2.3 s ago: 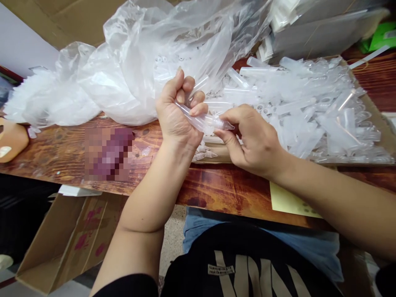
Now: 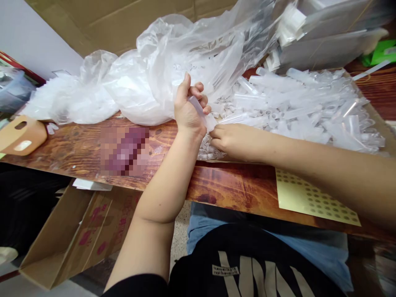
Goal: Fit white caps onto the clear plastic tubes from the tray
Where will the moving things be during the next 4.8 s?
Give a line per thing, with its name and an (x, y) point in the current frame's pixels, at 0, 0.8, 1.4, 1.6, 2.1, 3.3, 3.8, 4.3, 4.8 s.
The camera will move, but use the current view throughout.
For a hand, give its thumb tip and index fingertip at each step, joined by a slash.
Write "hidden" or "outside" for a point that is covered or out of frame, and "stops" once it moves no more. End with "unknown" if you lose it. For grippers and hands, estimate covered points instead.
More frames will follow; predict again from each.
clear plastic tube: (200, 111) (208, 118) (211, 118) (209, 117) (208, 116) (212, 115) (215, 118) (213, 115) (214, 118)
left hand: (172, 65)/(192, 95) (184, 80)/(196, 100) (191, 73)/(200, 108) (190, 79)/(198, 105) (197, 68)/(203, 90) (191, 79)/(199, 93) (196, 80)/(203, 91) (198, 78)/(202, 89) (201, 79)/(203, 92)
right hand: (219, 143)/(219, 152) (231, 133)/(227, 141) (220, 132)/(227, 142) (223, 142)/(229, 144) (222, 152)/(220, 157) (225, 112)/(226, 137) (225, 126)/(234, 141) (223, 122)/(231, 134) (230, 115)/(231, 141)

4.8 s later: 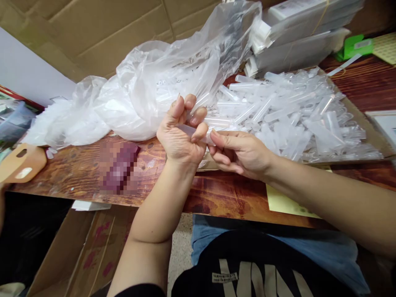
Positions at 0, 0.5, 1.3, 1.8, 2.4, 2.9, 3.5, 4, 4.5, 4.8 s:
clear plastic tube: hidden (176, 105) (177, 98) hidden hidden (223, 108) (227, 108) (228, 112) (218, 114) (187, 108)
small white cap: hidden hidden hidden hidden hidden (243, 100) (248, 102) (248, 108) (232, 112) hidden
left hand: (178, 98)/(179, 111) (162, 84)/(170, 116) (182, 87)/(183, 83) (148, 70)/(168, 75) (186, 83)/(181, 102) (232, 113)/(227, 112) (231, 112)/(225, 113) (232, 116)/(228, 117) (232, 111)/(224, 115) (199, 96)/(198, 104)
right hand: (204, 133)/(214, 153) (215, 144)/(246, 154) (234, 140)/(245, 132) (203, 155)/(199, 158) (202, 150)/(201, 152) (248, 98)/(245, 105) (254, 101)/(247, 110) (245, 112)/(252, 115) (231, 115)/(235, 118) (229, 141)/(225, 148)

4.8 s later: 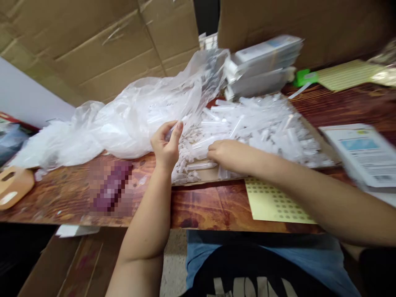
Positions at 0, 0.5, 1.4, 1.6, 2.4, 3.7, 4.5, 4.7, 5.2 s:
clear plastic tube: (173, 131) (183, 132) (206, 132) (203, 137) (207, 139) hidden hidden hidden hidden
clear plastic tube: hidden hidden hidden hidden hidden (187, 134) (172, 131) (171, 131) (171, 134)
left hand: (182, 122)/(184, 127) (190, 123)/(186, 127) (207, 134)/(202, 142) (211, 136)/(204, 145) (214, 141)/(203, 145) (193, 141)/(183, 118) (181, 133)/(170, 114) (183, 131)/(171, 115) (181, 124)/(180, 117)
right hand: (214, 156)/(212, 163) (206, 148)/(203, 145) (214, 135)/(216, 128) (217, 135)/(213, 135) (208, 129)/(222, 138) (258, 127)/(262, 121) (198, 174)/(192, 176) (193, 173)/(195, 180) (200, 169)/(200, 175)

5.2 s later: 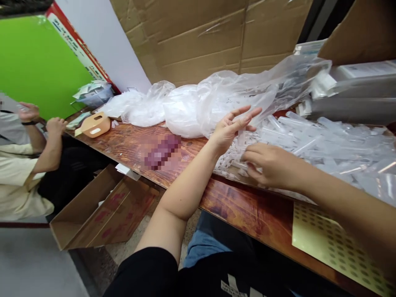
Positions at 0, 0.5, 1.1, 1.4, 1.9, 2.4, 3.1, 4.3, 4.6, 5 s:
clear plastic tube: (234, 122) (249, 135) (251, 137) (261, 140) (265, 147) (265, 144) (239, 127) (273, 139) (265, 141) (248, 129)
small white cap: hidden hidden (279, 134) (270, 136) (271, 145) hidden hidden hidden hidden hidden
left hand: (253, 115)/(250, 109) (259, 116)/(253, 127) (255, 126)/(260, 115) (266, 133)/(269, 116) (266, 143)/(279, 120) (266, 136)/(276, 119) (241, 111)/(239, 120) (278, 126)/(286, 133) (270, 136)/(280, 135) (250, 134)/(251, 126)
right hand: (247, 165)/(244, 169) (292, 141)/(275, 139) (276, 135)/(281, 137) (272, 138)/(275, 139) (269, 143)/(272, 144) (266, 144)/(267, 147) (244, 169)/(241, 173) (274, 145)/(276, 138) (277, 142)/(280, 135) (269, 149)/(272, 142)

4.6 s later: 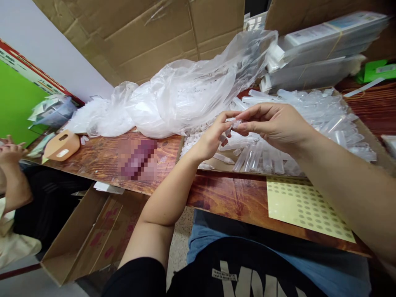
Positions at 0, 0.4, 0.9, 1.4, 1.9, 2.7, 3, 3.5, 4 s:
clear plastic tube: (228, 130) (213, 119) (208, 119) (217, 123) (228, 124) (235, 122) (234, 124) stops
small white cap: hidden hidden hidden hidden (249, 112) (255, 115) (247, 122) (247, 121) hidden
left hand: (232, 123)/(242, 120) (216, 124)/(215, 116) (211, 126)/(209, 117) (217, 131)/(219, 121) (233, 128)/(225, 119) unknown
right hand: (234, 129)/(238, 121) (231, 137)/(234, 129) (232, 153)/(227, 157) (236, 150)/(234, 153) (248, 117)/(243, 115) (255, 114)/(249, 116) (247, 122)/(245, 126) (238, 123)/(247, 122) (235, 121)/(243, 124)

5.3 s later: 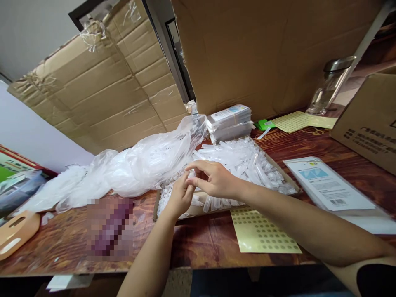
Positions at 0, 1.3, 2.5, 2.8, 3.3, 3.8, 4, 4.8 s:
clear plastic tube: hidden hidden hidden hidden hidden (161, 150) (166, 155) (199, 176)
small white cap: hidden hidden hidden hidden hidden (192, 187) (196, 188) (212, 177)
left hand: (194, 179)/(195, 183) (164, 166)/(165, 160) (161, 162)/(162, 157) (162, 161)/(164, 154) (164, 165)/(167, 161) (168, 150)/(169, 141) (169, 147)/(171, 141) (190, 163)/(194, 172)
right hand: (188, 179)/(187, 176) (231, 153)/(235, 150) (200, 184)/(199, 182) (199, 204)/(197, 202) (208, 196)/(205, 206) (192, 193)/(189, 191) (194, 194)/(192, 191) (213, 181)/(214, 181)

